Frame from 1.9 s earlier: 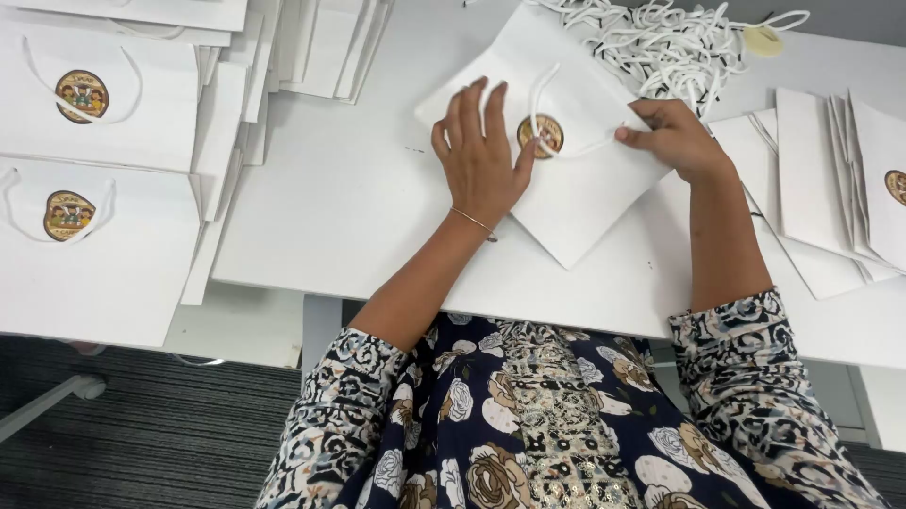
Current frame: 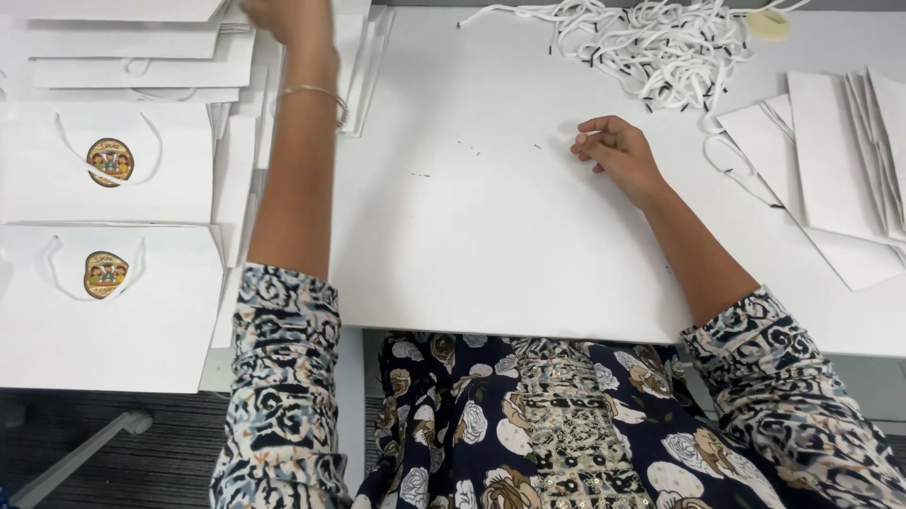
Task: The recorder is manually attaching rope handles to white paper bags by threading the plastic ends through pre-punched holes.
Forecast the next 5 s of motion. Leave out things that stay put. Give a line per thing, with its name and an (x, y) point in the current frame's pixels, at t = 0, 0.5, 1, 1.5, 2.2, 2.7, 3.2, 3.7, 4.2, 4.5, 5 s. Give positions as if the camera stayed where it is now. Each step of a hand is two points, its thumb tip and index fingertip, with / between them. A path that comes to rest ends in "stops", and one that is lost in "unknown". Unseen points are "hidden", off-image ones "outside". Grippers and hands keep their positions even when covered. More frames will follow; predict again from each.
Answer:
folded white paper bag with round logo: (854, 156) (854, 156) (872, 153) (878, 96) (552, 209) (562, 229) (558, 230) (553, 230) stops
white rope handle with black tips: (726, 167) (726, 167) (726, 167) (726, 167) (726, 167) (703, 167) (680, 167) (659, 167) (641, 165) (615, 175) (604, 176)
left hand: outside (581, 259)/(561, 195) (582, 259)/(565, 198) (586, 235)/(570, 191) (515, 172)/(508, 155) (518, 260)/(530, 189) (523, 259)/(531, 194) (520, 260)/(532, 194) (513, 267)/(531, 195) (514, 262)/(526, 196) (485, 233)/(507, 208)
right hand: (582, 140)/(582, 131) (752, 82)/(775, 67) (887, 146)/(900, 173) outside (587, 216)/(578, 200) (695, 162)/(721, 153) (681, 160)/(708, 149) (666, 127)/(661, 138) (632, 145)/(652, 149) (611, 146)/(628, 149) (602, 145)/(614, 143)

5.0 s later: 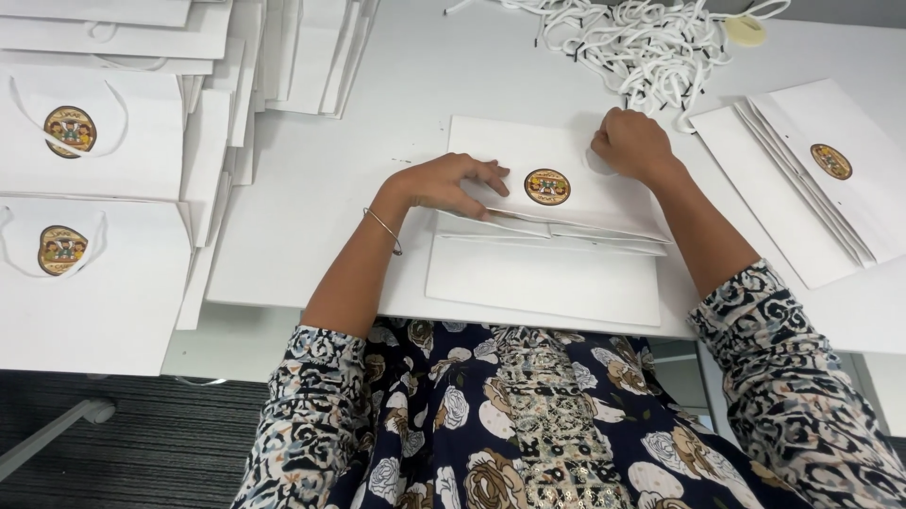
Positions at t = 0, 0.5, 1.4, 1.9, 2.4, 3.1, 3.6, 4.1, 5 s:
folded white paper bag with round logo: (548, 221) (552, 226) (556, 219) (558, 221) (558, 220) (551, 209) (550, 209) (539, 218) (530, 206)
white rope handle with black tips: (600, 171) (541, 196) (565, 201) (650, 190) (640, 189) (541, 176) (580, 143) (561, 143) (569, 168)
left hand: (480, 221)/(503, 197) (480, 204)/(493, 201) (501, 199)/(498, 204) (502, 196)/(497, 203) (501, 198)/(488, 205) (510, 205)/(511, 184) (512, 213)/(512, 215) (526, 233)/(546, 223) (558, 197)/(546, 191)
right hand: (599, 140)/(611, 139) (538, 181)/(527, 173) (547, 195)/(522, 182) (527, 208)/(519, 198) (519, 184)/(527, 191) (534, 159)/(536, 147) (585, 123)/(586, 128) (596, 144)/(585, 127) (582, 180)/(573, 170)

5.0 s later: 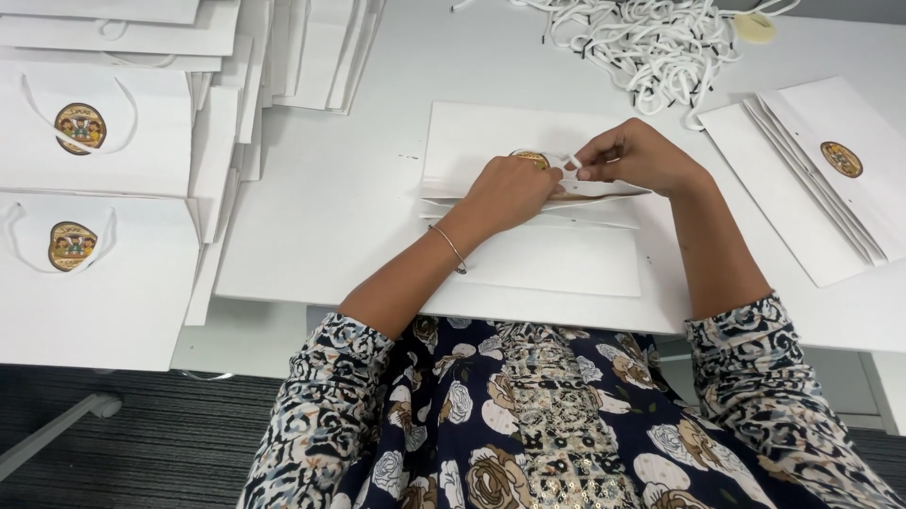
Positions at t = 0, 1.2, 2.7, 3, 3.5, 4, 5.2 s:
folded white paper bag with round logo: (532, 202) (530, 202) (528, 204) (533, 204) (530, 209) (543, 214) (563, 226)
white rope handle with black tips: (571, 164) (560, 174) (584, 165) (590, 160) (582, 170) (601, 164) hidden
left hand: (560, 193)/(548, 188) (554, 180)/(537, 187) (555, 186)/(534, 192) (562, 204)/(535, 197) (527, 218)/(532, 197) (514, 201)/(539, 166) (514, 203)/(528, 168)
right hand: (584, 175)/(575, 166) (574, 184)/(566, 179) (586, 136)/(577, 158) (594, 130)/(585, 150) (592, 144)/(583, 165) (591, 182)/(585, 176) (638, 95)/(648, 92)

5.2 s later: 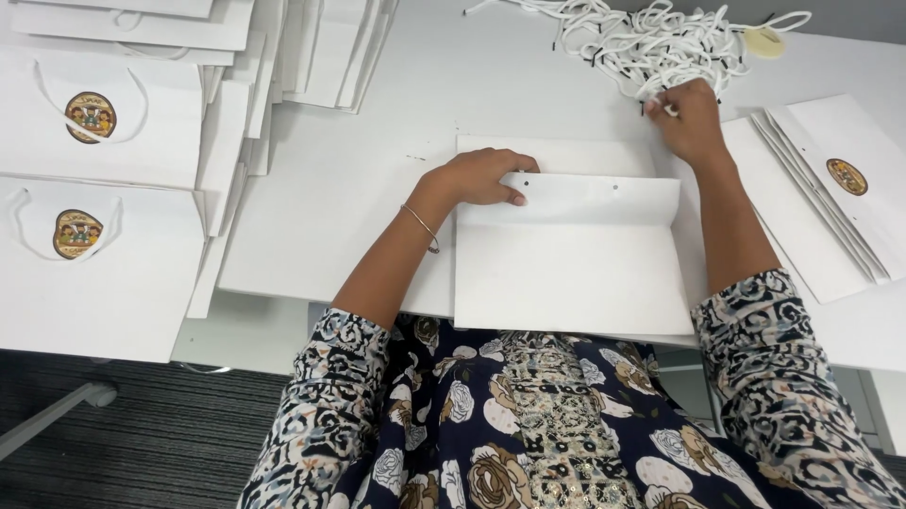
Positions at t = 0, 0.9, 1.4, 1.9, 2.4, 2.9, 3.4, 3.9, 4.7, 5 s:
folded white paper bag with round logo: (569, 232) (571, 232) (568, 231) (566, 231) (564, 230) (567, 231) (568, 231) (564, 228) (562, 223) (559, 205)
white rope handle with black tips: (662, 107) (581, 149) (591, 157) (576, 251) (536, 225) (538, 231) (537, 232) (539, 235) (533, 213) (539, 203)
left hand: (522, 206)/(537, 173) (522, 213)/(527, 183) (519, 212)/(518, 187) (518, 210)/(519, 183) (518, 211)/(514, 180) (519, 210)/(514, 181) (519, 209)/(518, 185) (521, 206)/(520, 180) (517, 187)/(516, 172) (511, 172)/(507, 159)
right hand: (647, 106)/(657, 103) (573, 148)/(576, 133) (575, 136)/(573, 135) (570, 249)/(558, 248) (535, 191)/(534, 184) (529, 195)/(536, 185) (527, 195)/(530, 176) (522, 200)/(531, 179) (533, 220)/(543, 219) (537, 212)/(544, 211)

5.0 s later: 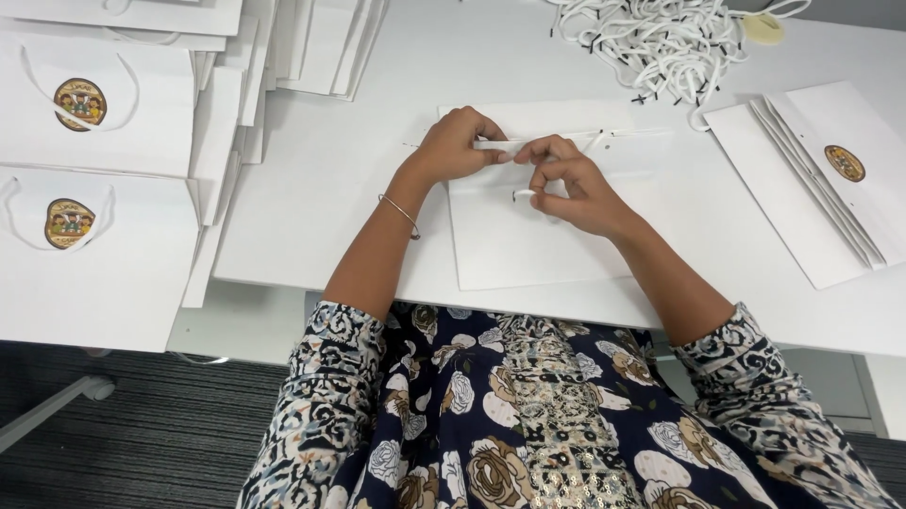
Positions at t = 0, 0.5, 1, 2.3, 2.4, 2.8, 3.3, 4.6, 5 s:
folded white paper bag with round logo: (555, 195) (554, 213) (552, 213) (552, 214) (553, 213) (556, 206) stops
white rope handle with black tips: (535, 194) (547, 199) (531, 203) (527, 189) (532, 190) (543, 210) (543, 225) (542, 246) (580, 208)
left hand: (507, 162)/(502, 149) (507, 185)/(503, 169) (507, 182)/(499, 171) (508, 186)/(504, 169) (505, 185)/(506, 170) (506, 184)/(510, 172) (507, 175)/(482, 186) (514, 203)/(515, 188) (516, 194)/(512, 182)
right hand: (534, 203)/(540, 201) (540, 173)/(536, 152) (522, 161)/(524, 158) (516, 175)/(519, 170) (519, 176)/(522, 171) (519, 180)/(530, 162) (517, 205)/(526, 168) (550, 185)/(563, 183) (518, 211)/(534, 211)

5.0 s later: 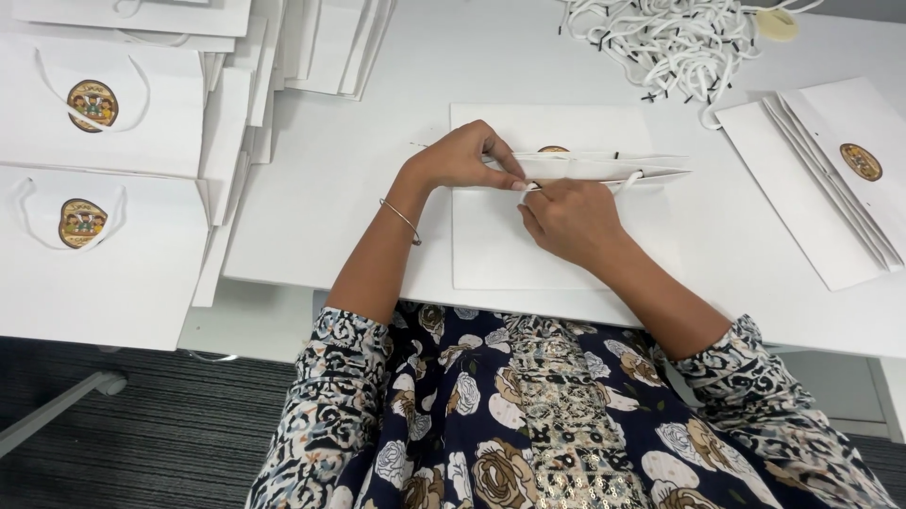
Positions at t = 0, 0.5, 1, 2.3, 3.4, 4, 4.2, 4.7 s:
folded white paper bag with round logo: (563, 198) (562, 195) (561, 193) (553, 191) stops
white rope handle with black tips: (587, 205) (558, 215) (699, 132) (642, 141) (545, 237) (545, 237) (545, 238) (549, 219)
left hand: (522, 192)/(517, 180) (516, 188)/(516, 172) (514, 182)/(514, 169) (573, 143)/(575, 139) (566, 209)/(568, 133) (557, 164)/(575, 130) (561, 166)/(577, 130) (566, 176)/(577, 136)
right hand: (524, 209)/(540, 209) (562, 222)/(571, 230) (801, 104)/(771, 158) (706, 104)/(678, 146) (650, 122)/(657, 106) (565, 204)/(572, 196) (557, 232)/(560, 209) (593, 149)/(589, 142)

